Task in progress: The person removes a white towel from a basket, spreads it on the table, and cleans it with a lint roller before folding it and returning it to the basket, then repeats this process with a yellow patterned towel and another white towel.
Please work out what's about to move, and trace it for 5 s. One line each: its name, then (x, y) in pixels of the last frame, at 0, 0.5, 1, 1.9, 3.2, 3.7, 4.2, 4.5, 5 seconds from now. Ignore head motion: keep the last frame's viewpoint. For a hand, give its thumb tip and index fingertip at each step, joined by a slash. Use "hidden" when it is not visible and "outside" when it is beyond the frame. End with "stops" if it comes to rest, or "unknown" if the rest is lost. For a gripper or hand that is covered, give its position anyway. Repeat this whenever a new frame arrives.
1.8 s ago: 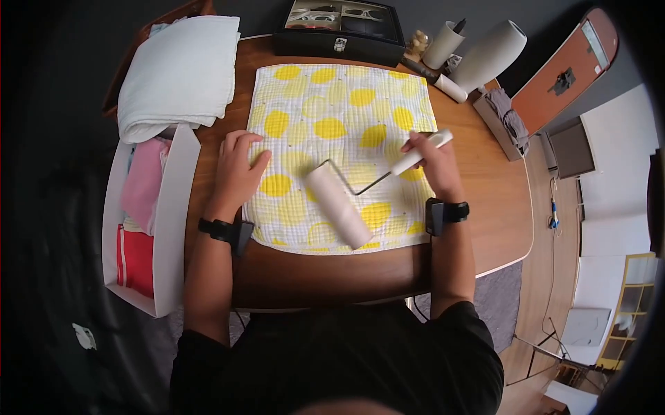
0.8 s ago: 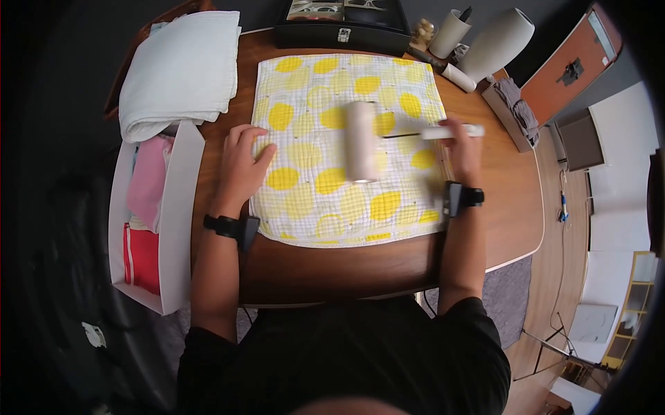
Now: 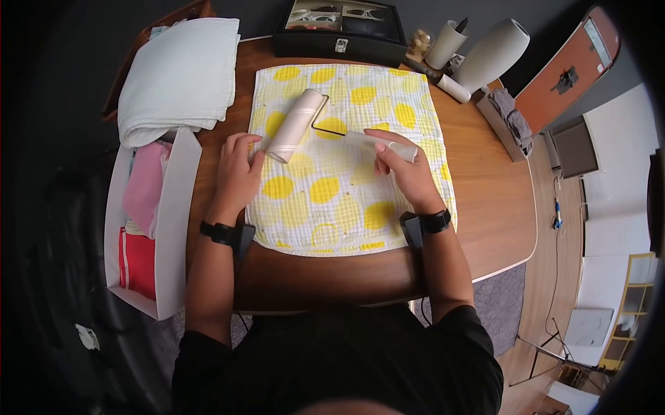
white lint roller with wire frame: (297, 126) (341, 205) (323, 65) (341, 82) (361, 70) (369, 186) (369, 76) (373, 188) (400, 70)
left hand: (261, 153)/(257, 140) (263, 155)/(256, 138) (278, 171)/(258, 137) (339, 268)/(343, 220) (294, 181)/(289, 151) stops
right hand: (378, 146)/(369, 140) (364, 263)/(377, 265) (349, 129)/(351, 113) (346, 144)/(351, 131) (355, 142)/(377, 145) (394, 263)/(428, 262) (363, 147)/(378, 148) (381, 271)/(405, 271) (378, 131)/(396, 133)

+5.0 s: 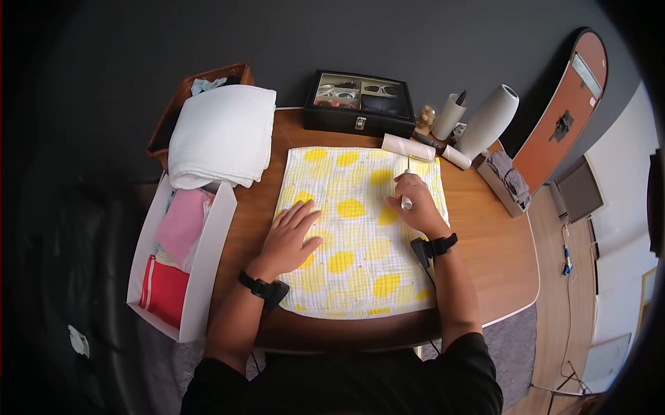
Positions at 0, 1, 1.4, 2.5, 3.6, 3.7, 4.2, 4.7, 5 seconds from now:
white lint roller with wire frame: (408, 148) (428, 164) (425, 248) (428, 178) (431, 179) (427, 198) (427, 281) (413, 217) (451, 250)
right hand: (390, 200)/(404, 202) (413, 216)/(425, 218) (426, 306)/(446, 300) (398, 251)/(411, 232) (416, 233)/(424, 219) (419, 262)/(424, 245) (452, 329)/(462, 327) (478, 243)/(464, 239) (514, 260)/(505, 263)

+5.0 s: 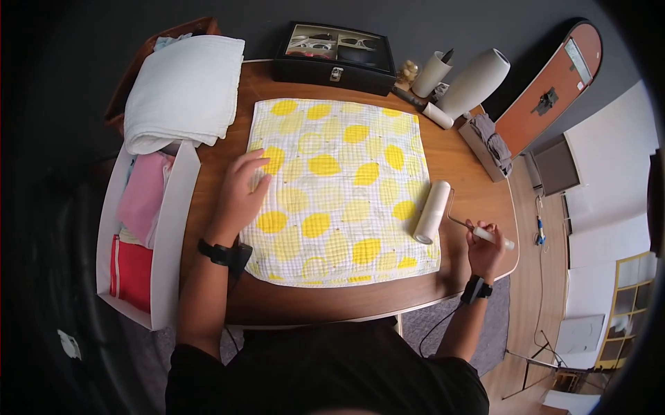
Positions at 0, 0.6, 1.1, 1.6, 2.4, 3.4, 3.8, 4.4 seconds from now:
white lint roller with wire frame: (432, 212) (338, 245) (436, 248) (317, 227) (361, 249) (367, 224) (237, 226) (385, 196)
left hand: (268, 179)/(266, 162) (253, 175)/(251, 161) (255, 176)/(252, 161) unknown
right hand: (499, 226)/(489, 229) (421, 223)/(413, 234) (502, 239)/(496, 246) (395, 225)/(385, 229) (447, 237)/(436, 243) (450, 205)/(441, 208) (335, 197)/(328, 195) (464, 184)/(456, 184)

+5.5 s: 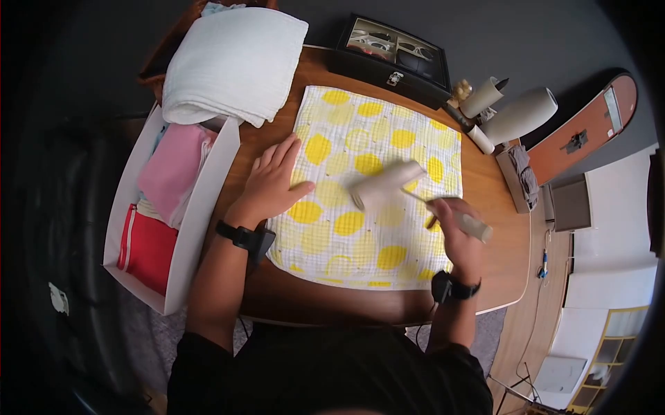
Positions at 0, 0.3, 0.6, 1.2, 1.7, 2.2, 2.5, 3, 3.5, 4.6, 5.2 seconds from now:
white lint roller with wire frame: (387, 184) (334, 94) (371, 128) (497, 224) (535, 233) stops
yellow lemon-patterned towel: (371, 188) (371, 188) (371, 188) (371, 188) (373, 190) (370, 189) (367, 186) (380, 210) (371, 222) (377, 203) (377, 203)
left hand: (309, 185)/(294, 141) (309, 186)/(287, 137) (310, 187)/(289, 138) (308, 176)/(283, 138) (305, 155)/(299, 153) (309, 144)/(306, 147) (317, 120)/(314, 121) (288, 174)/(301, 152) (269, 211)/(279, 217) (350, 191)/(343, 148) (342, 196)/(337, 159)
right hand: (435, 204)/(429, 202) (356, 151)/(359, 130) (409, 174)/(404, 156) (522, 236)/(517, 233) (475, 209)/(476, 204) (452, 188)/(465, 178) (450, 164)/(454, 155) (478, 215)/(480, 210) (469, 232)/(466, 236) (442, 188)/(466, 174) (436, 187)/(458, 171)

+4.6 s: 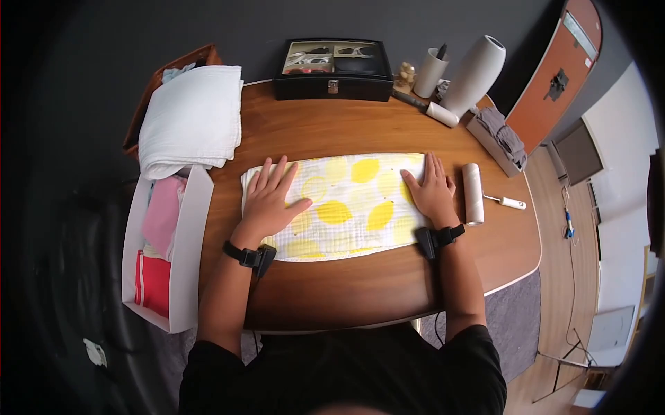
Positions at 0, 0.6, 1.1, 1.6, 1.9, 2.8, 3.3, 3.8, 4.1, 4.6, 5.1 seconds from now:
white lint roller with wire frame: (473, 193) (473, 193) (473, 193) (438, 196) (347, 172) (369, 176) (315, 219) (392, 149) (351, 194) (354, 176) (292, 202)
left hand: (307, 201)/(293, 164) (299, 208)/(288, 176) (298, 208)/(287, 177) (298, 207)/(285, 176) (296, 205)/(285, 178) (281, 202)/(288, 190) (281, 201)/(286, 190) (283, 192)/(285, 189) (269, 185)/(275, 182) (275, 186)/(282, 176) (260, 187)/(265, 183)
right hand: (402, 174)/(428, 153) (396, 175)/(417, 153) (511, 193)/(513, 205) (524, 181)/(523, 183) (521, 149)/(521, 143) (359, 178)/(351, 165) (350, 163)/(345, 153) (385, 149)/(379, 134) (389, 137)/(389, 126) (462, 127)/(462, 123) (369, 142)/(368, 140)

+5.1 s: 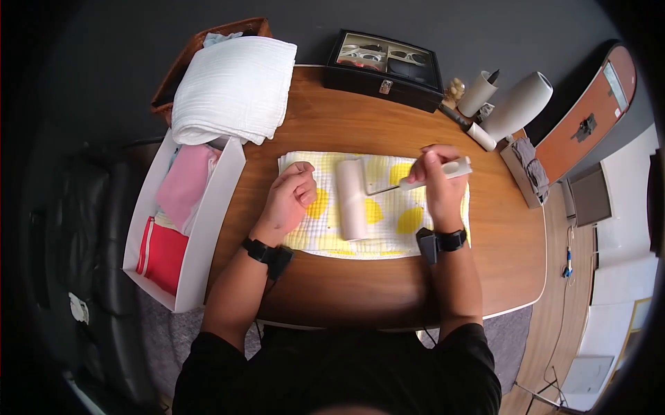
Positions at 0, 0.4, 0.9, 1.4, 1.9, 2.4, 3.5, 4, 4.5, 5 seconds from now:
white lint roller with wire frame: (352, 199) (431, 194) (364, 190) (374, 186) (345, 190) (347, 194) (396, 179) (396, 187) stops
left hand: (303, 174)/(310, 171) (306, 185)/(315, 168) (304, 174)/(312, 167) (311, 174)/(318, 168) (305, 170)/(312, 166) (315, 175)/(319, 170) (340, 206)/(345, 174) (405, 250)/(403, 233) (404, 254)/(403, 238) (409, 246)/(407, 226)
right hand: (431, 154)/(429, 151) (509, 168)/(500, 168) (451, 169)/(444, 169) (460, 184)/(452, 175) (403, 270)/(397, 237) (369, 286)/(372, 273) (376, 277)/(383, 255) outside unknown

